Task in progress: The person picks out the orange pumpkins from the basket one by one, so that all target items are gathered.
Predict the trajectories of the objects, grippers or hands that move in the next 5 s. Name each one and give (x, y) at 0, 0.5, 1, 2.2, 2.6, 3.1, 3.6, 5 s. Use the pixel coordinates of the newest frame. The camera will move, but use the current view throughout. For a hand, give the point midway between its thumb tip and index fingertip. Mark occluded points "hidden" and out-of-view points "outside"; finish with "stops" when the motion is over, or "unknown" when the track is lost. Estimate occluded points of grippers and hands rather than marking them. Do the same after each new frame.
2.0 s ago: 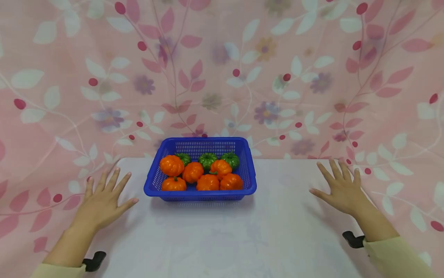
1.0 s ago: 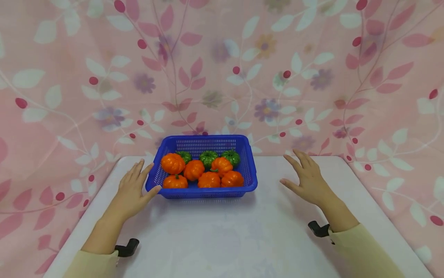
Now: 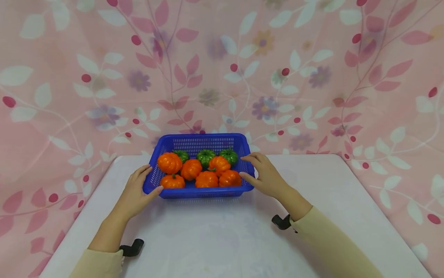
orange toy pumpkin: (230, 179) (230, 179) (229, 179) (229, 172) (248, 160) (269, 158) (268, 157) (266, 165)
right hand: (239, 167) (229, 171) (226, 175) (231, 164) (251, 153) (273, 154) (272, 153) (271, 165)

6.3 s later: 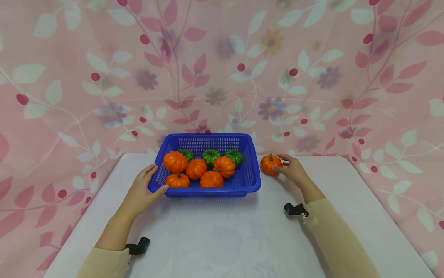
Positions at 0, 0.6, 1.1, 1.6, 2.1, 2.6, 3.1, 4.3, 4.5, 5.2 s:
orange toy pumpkin: (224, 167) (224, 167) (224, 167) (224, 167) (224, 167) (223, 167) (229, 158) (292, 157) (295, 160) (294, 167)
right hand: (275, 162) (260, 154) (237, 156) (223, 159) (221, 161) (222, 162) (229, 152) (298, 153) (302, 155) (302, 161)

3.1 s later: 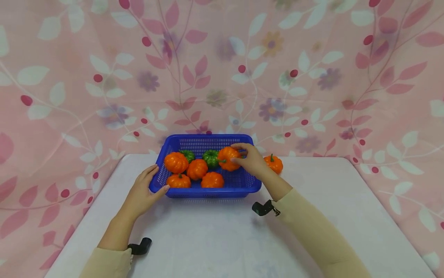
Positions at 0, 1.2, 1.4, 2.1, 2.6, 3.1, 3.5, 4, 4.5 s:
orange toy pumpkin: (230, 159) (292, 158) (295, 160) (294, 167) stops
right hand: (229, 153) (298, 154) (303, 156) (303, 162) (303, 162) (304, 162) (304, 152) (278, 151) (246, 157)

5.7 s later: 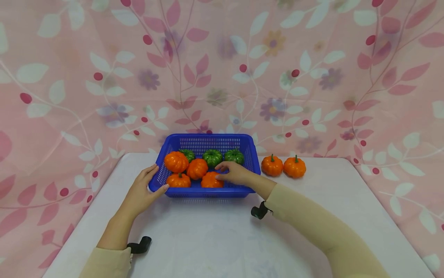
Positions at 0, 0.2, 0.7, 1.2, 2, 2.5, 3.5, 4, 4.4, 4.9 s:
orange toy pumpkin: (212, 181) (212, 181) (213, 181) (221, 173) (274, 155) (311, 160) (327, 165) (327, 168) (328, 168) (322, 170)
right hand: (214, 174) (213, 176) (212, 177) (222, 165) (280, 151) (317, 155) (331, 159) (328, 161) (327, 163) (323, 165)

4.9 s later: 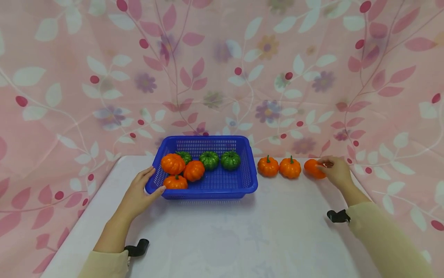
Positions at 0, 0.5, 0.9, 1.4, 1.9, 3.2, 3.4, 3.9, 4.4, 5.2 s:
right hand: (317, 165) (317, 167) (315, 168) (314, 168) (317, 167) (265, 149) (248, 150) (212, 152) (196, 161) (195, 168)

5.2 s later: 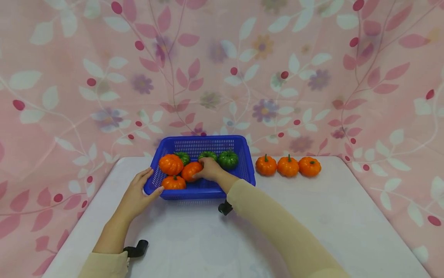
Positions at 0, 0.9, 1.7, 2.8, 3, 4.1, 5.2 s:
orange toy pumpkin: (192, 172) (194, 169) (212, 150) (276, 156) (282, 163) (276, 184) (272, 185)
right hand: (193, 169) (193, 165) (215, 146) (278, 153) (281, 159) (269, 179) (271, 181)

